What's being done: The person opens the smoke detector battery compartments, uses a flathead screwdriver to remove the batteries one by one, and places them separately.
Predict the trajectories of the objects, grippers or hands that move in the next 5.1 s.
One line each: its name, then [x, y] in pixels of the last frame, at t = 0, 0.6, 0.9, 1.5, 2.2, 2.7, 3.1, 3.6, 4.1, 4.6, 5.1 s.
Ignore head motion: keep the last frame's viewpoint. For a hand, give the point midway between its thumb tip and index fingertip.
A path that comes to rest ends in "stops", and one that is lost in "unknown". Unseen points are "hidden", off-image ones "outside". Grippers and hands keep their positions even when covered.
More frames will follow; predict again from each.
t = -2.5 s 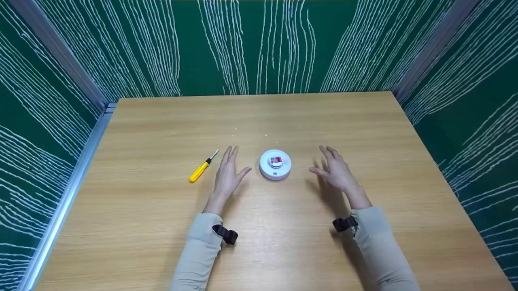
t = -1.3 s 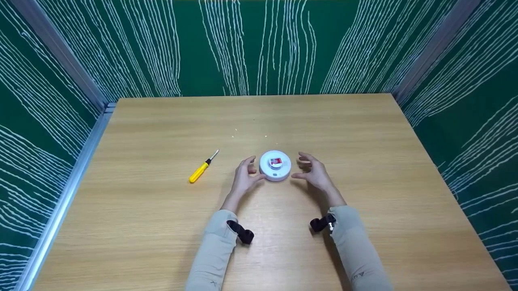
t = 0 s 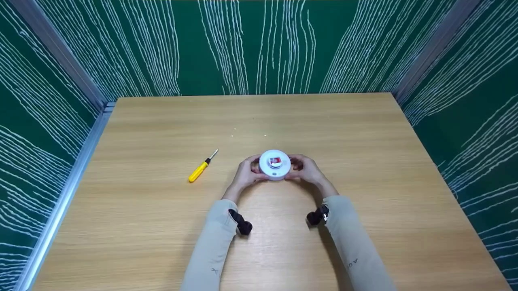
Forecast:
round white smoke detector: [275, 164] [275, 165] [276, 166] [276, 166] [276, 168] [277, 172] [276, 173] [277, 170] [279, 176] stops

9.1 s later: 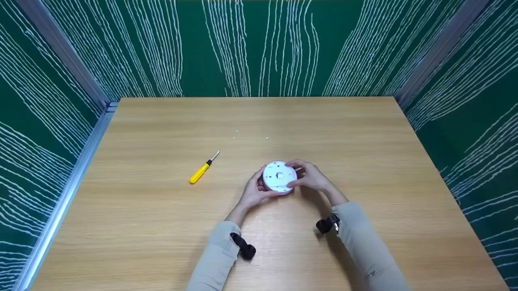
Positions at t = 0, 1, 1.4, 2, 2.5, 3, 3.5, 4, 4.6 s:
white oblong mounting plate: [280, 175] [284, 170] [288, 169] [302, 167] [315, 166] [319, 167] [318, 170] stops
right hand: [297, 174] [302, 170] [306, 168] [321, 166] [334, 165] [338, 166] [337, 168] stops

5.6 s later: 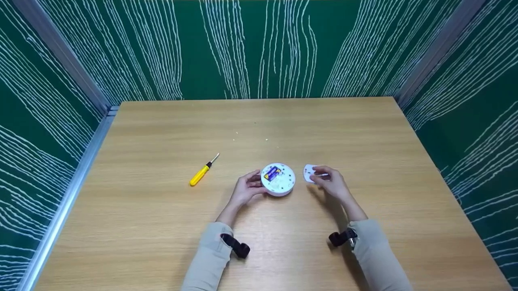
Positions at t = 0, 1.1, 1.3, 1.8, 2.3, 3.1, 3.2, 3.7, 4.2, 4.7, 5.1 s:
left hand: [274, 179] [269, 174] [270, 172] [256, 168] [235, 166] [212, 173] [212, 174] [209, 177] [206, 175] [205, 169] [207, 165]
right hand: [322, 172] [302, 175] stops

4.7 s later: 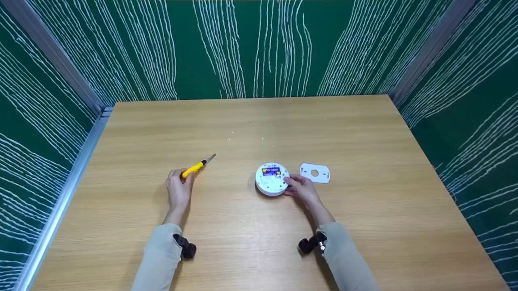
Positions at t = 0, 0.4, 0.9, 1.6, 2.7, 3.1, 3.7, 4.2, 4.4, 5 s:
yellow-handled screwdriver: [197, 167] [200, 165] [210, 165] [229, 164] [251, 158] [255, 160] stops
left hand: [201, 169] [203, 165] [213, 163] [233, 159] [259, 148] [264, 149] [269, 150] stops

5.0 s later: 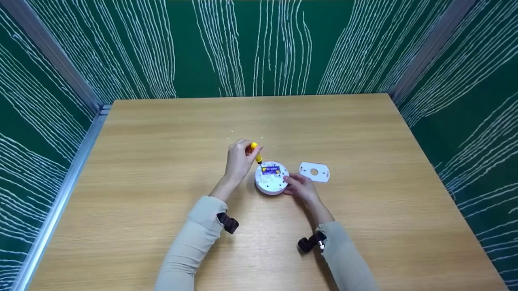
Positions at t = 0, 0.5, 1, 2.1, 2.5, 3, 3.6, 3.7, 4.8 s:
yellow-handled screwdriver: [258, 157] [251, 159] [246, 160] [238, 168] [237, 170] [242, 166] [242, 166] [240, 168] [235, 168]
left hand: [270, 146] [260, 149] [251, 151] [236, 166] [236, 167] [242, 161] [244, 162] [242, 163] [234, 165]

